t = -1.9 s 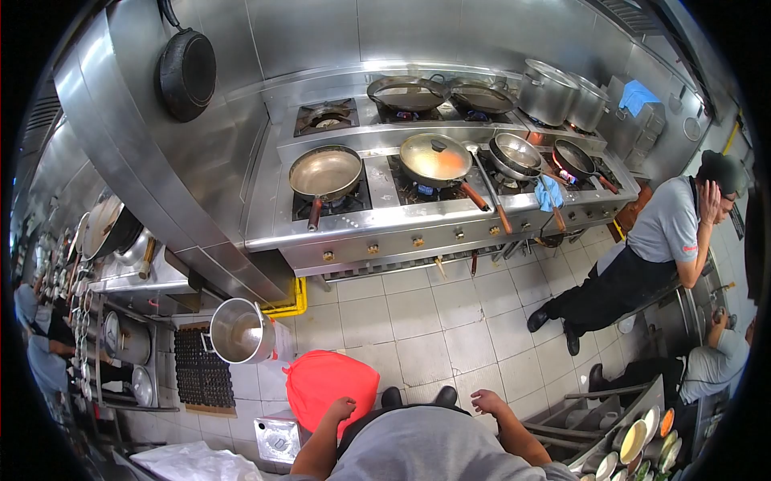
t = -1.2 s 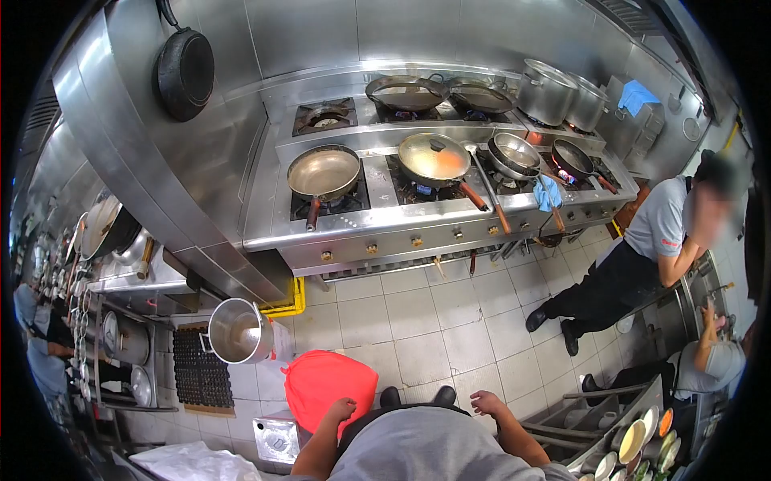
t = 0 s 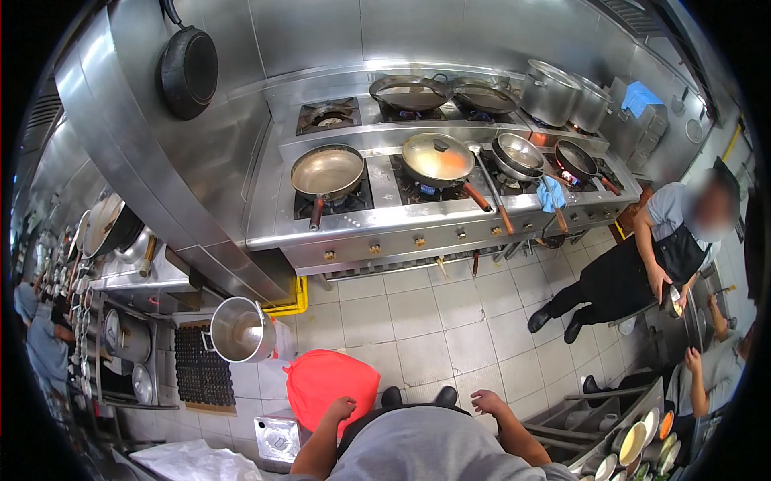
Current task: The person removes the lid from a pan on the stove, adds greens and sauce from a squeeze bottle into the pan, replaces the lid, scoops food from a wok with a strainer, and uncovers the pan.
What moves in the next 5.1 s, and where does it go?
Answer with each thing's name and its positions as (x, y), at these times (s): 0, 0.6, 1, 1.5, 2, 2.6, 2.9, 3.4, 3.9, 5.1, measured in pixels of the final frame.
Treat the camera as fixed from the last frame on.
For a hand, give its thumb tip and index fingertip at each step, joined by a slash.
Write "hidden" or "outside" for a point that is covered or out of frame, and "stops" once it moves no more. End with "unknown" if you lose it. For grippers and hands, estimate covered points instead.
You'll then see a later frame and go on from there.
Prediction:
right hand: (473, 401)/(472, 395) (473, 402)/(472, 396) (473, 402)/(472, 396) (473, 402)/(471, 396) (473, 400)/(472, 394) (474, 402)/(472, 396) (473, 402)/(472, 396) (473, 401)/(472, 395) (474, 401)/(473, 395) (487, 321)/(488, 316)

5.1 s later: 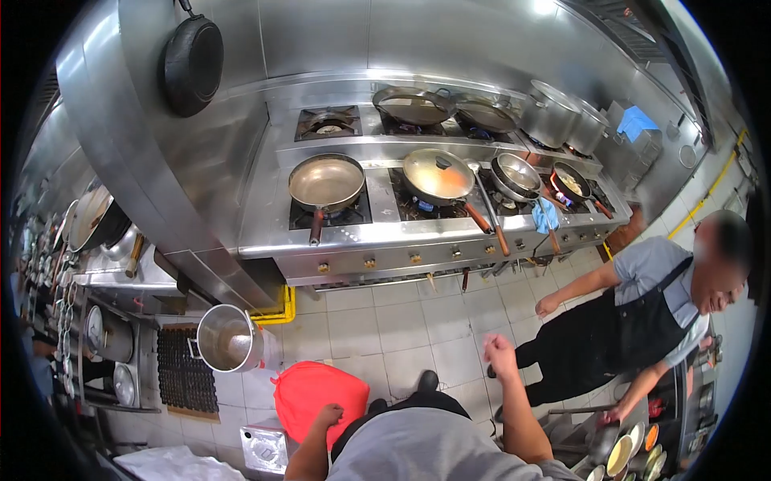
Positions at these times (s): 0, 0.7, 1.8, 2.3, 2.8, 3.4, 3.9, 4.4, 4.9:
left hand: (342, 407)/(343, 409) (354, 393)/(355, 393) (346, 375)/(346, 375) (339, 382)/(340, 384) (338, 369)/(339, 372) (339, 376)/(340, 379) stops
right hand: (485, 341)/(486, 336) (474, 211)/(474, 212) (460, 218)/(457, 216) (452, 219)/(453, 211) (449, 219)/(450, 210) (440, 217)/(444, 209) (448, 216)/(452, 209) (444, 216)/(449, 208) (442, 214)/(451, 204)

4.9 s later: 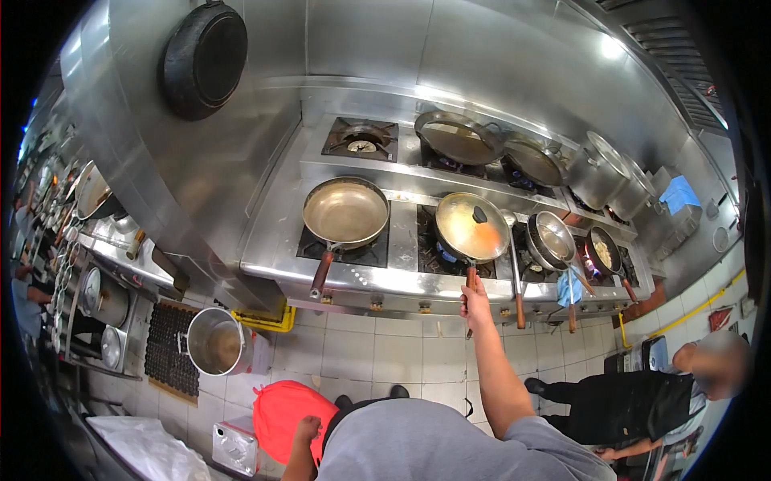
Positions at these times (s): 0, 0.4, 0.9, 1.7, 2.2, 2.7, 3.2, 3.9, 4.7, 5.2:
glass lid with black knob: (473, 226) (473, 226) (473, 226) (473, 226) (473, 226) (473, 226) (473, 226) (472, 225) (366, 204) (347, 207)
left hand: (319, 416)/(320, 419) (320, 413)/(321, 414) (321, 414)/(321, 416) (322, 408)/(322, 411) (321, 410)/(322, 413) (316, 411)/(316, 414) (308, 413)/(308, 415) (344, 445)/(344, 443) (317, 449)/(319, 448) (316, 450)/(320, 453)
right hand: (463, 285)/(476, 272) (471, 287)/(480, 275) (457, 346)/(455, 350) (438, 375)/(439, 372) (446, 373)/(448, 370) (466, 350)/(463, 351) (514, 249)/(518, 241) (474, 216)/(484, 208) (366, 194)/(371, 186) (349, 196)/(348, 187)

